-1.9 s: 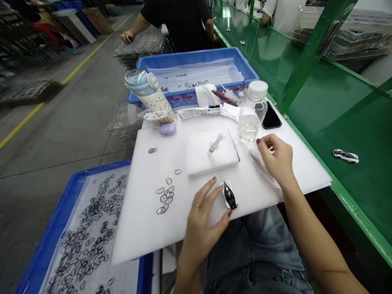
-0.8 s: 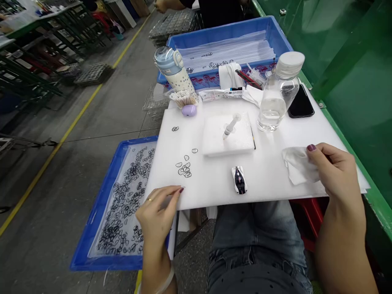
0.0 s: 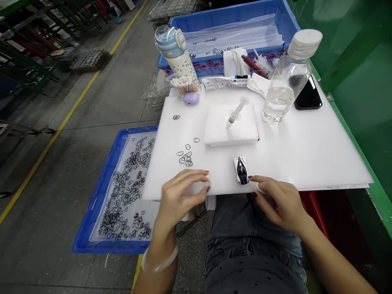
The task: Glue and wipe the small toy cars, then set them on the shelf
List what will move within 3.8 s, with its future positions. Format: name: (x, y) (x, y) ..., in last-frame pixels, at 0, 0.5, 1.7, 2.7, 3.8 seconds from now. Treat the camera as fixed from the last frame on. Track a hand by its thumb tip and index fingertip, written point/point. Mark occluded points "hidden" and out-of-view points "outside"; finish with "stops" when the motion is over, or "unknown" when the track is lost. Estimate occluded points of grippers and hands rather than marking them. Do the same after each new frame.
white wiping cloth: (318, 176) (286, 189) (311, 197) (347, 228) (261, 179)
small black-rimmed oval part: (211, 185) (235, 191) (229, 181) stops
left hand: (209, 184)/(209, 183) (235, 189)/(238, 190) (226, 182)/(228, 180) (226, 182)/(227, 179) (229, 182)/(234, 179)
right hand: (258, 191)/(258, 194) (277, 189)/(277, 190) (286, 216)/(291, 230) outside (254, 183)/(255, 181)

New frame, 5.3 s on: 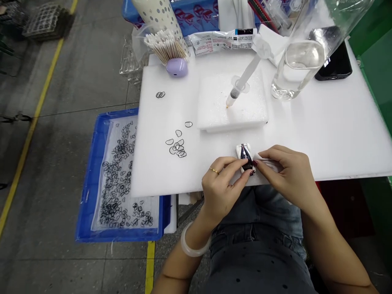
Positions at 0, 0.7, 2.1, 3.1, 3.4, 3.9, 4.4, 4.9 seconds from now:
black and white toy car: (246, 158) (245, 160) (256, 160) (274, 167) outside hidden hidden hidden
white wiping cloth: (266, 163) (263, 163) (301, 130) (301, 130) (301, 130) (303, 141) (315, 135) (322, 145)
left hand: (248, 167)/(248, 160) (244, 169)/(247, 149) (243, 159)/(252, 150) (237, 156)/(237, 146) (286, 122)/(285, 124) (309, 109)/(308, 118) (333, 107)/(312, 120) (347, 106)/(317, 128)
right hand: (257, 160)/(255, 161) (258, 162)/(257, 163) (256, 166)/(262, 162) (251, 167)/(246, 150) (359, 157)/outside outside (338, 113)/(324, 116) (364, 115)/(342, 131)

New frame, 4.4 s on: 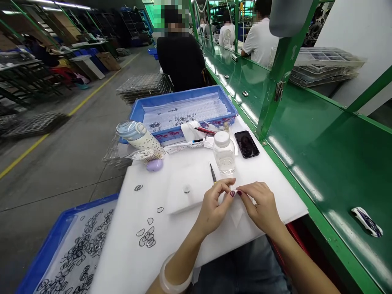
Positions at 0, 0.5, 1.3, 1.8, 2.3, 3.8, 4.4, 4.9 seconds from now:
white wiping cloth: (236, 206) (238, 214) (228, 201) (230, 204) (228, 202) (229, 203) (232, 199) (229, 208)
left hand: (235, 192)/(231, 198) (233, 196)/(231, 205) (233, 195)/(234, 198) (235, 195)/(238, 198) (234, 196)/(237, 197) (235, 198)/(238, 206) (229, 197)/(236, 197) (241, 208)/(229, 209)
right hand: (242, 191)/(237, 193) (248, 194)/(247, 202) (247, 206)/(244, 199) (241, 214)/(240, 201) (243, 213)/(241, 201) (238, 219)/(239, 198) (249, 207)/(244, 195) (248, 192)/(248, 192)

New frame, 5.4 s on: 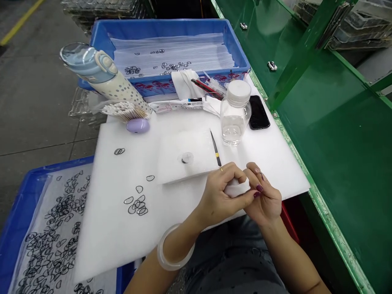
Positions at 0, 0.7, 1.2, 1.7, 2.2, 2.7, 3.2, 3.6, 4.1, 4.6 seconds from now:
white wiping cloth: (236, 189) (235, 192) (237, 194) (236, 190) (240, 187) (241, 158) stops
left hand: (257, 188)/(239, 190) (262, 198)/(237, 194) (262, 201)/(239, 198) (264, 198)/(245, 196) (249, 180)/(250, 183) (256, 220)/(250, 222) (252, 219)/(241, 217) (249, 214)/(244, 210) stops
right hand: (259, 175)/(257, 177) (255, 181)/(257, 182) (260, 184)/(259, 185) (255, 179)/(255, 181) (244, 191)/(242, 197) (259, 179)/(255, 164) (261, 128)/(252, 139) (239, 146)/(239, 137) (228, 141)/(231, 138) (235, 136)/(233, 133)

